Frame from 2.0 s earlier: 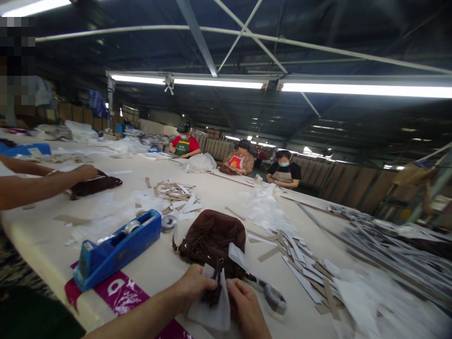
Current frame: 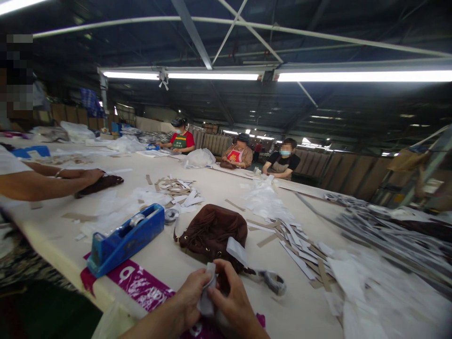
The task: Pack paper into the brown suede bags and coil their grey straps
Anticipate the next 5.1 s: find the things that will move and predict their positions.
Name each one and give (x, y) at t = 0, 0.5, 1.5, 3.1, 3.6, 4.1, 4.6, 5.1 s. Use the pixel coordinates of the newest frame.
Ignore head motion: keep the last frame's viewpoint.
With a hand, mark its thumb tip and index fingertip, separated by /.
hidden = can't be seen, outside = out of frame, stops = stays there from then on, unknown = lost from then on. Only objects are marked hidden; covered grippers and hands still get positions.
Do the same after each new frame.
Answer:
white wrapping paper: (208, 290) (207, 291) (209, 286) hidden hidden (207, 286) (216, 284) (216, 284)
right hand: (214, 285)/(215, 269) (212, 262)/(217, 253) (213, 260)/(218, 247) outside unknown

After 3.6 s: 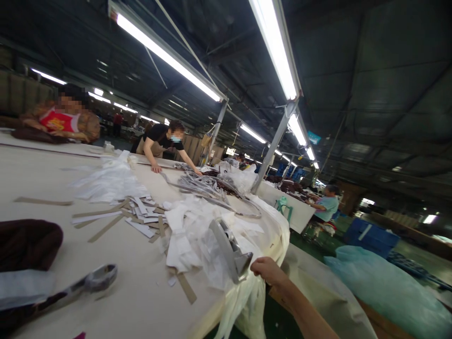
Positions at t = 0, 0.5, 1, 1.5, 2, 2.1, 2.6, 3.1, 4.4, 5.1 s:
brown suede bag: (25, 259) (25, 259) (25, 259) (25, 259) (25, 259) (25, 259) (25, 259) (25, 259) (2, 288) (2, 289)

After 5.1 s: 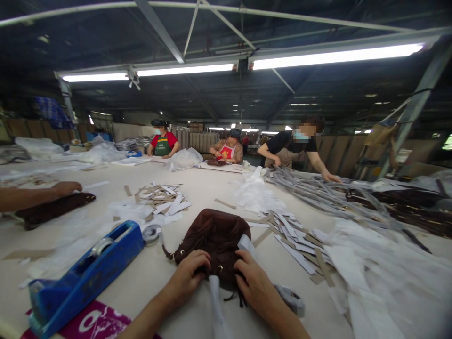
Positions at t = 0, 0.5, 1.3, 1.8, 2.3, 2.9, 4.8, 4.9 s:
brown suede bag: (217, 245) (218, 244) (221, 249) (220, 246) (221, 246) (221, 246) (221, 252) (222, 253)
left hand: (201, 277)/(210, 275) (207, 268)/(224, 264) (207, 274)/(222, 266) (192, 261)/(200, 262) (202, 263)/(200, 267) (182, 244)/(190, 240) (180, 259)/(185, 264) (177, 262)/(185, 258)
right hand: (242, 276)/(233, 275) (241, 273)/(231, 269) (242, 267)/(244, 280) (237, 291)/(226, 267) (233, 288)/(221, 277) (230, 287)/(221, 281) (270, 306)/(257, 305) (270, 301)/(258, 298)

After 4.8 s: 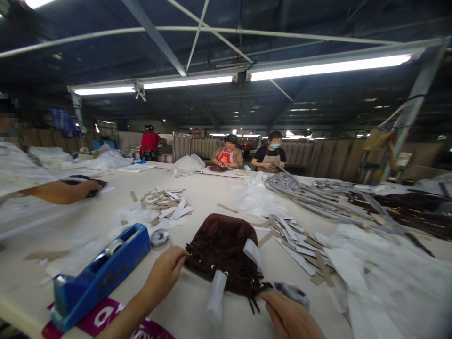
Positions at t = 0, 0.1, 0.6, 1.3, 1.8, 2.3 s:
brown suede bag: (225, 252) (225, 253) (224, 249) (225, 246) (221, 243) (218, 247)
left hand: (187, 258)/(191, 263) (183, 262)/(191, 258) (186, 261)/(193, 247) (187, 264)/(192, 239) (192, 263)/(198, 235) (186, 268)/(191, 239)
right hand: (271, 303)/(259, 304) (272, 300)/(260, 297) (239, 282)/(237, 288) (225, 266)/(214, 255) (229, 256)/(218, 252) (228, 252)/(217, 249)

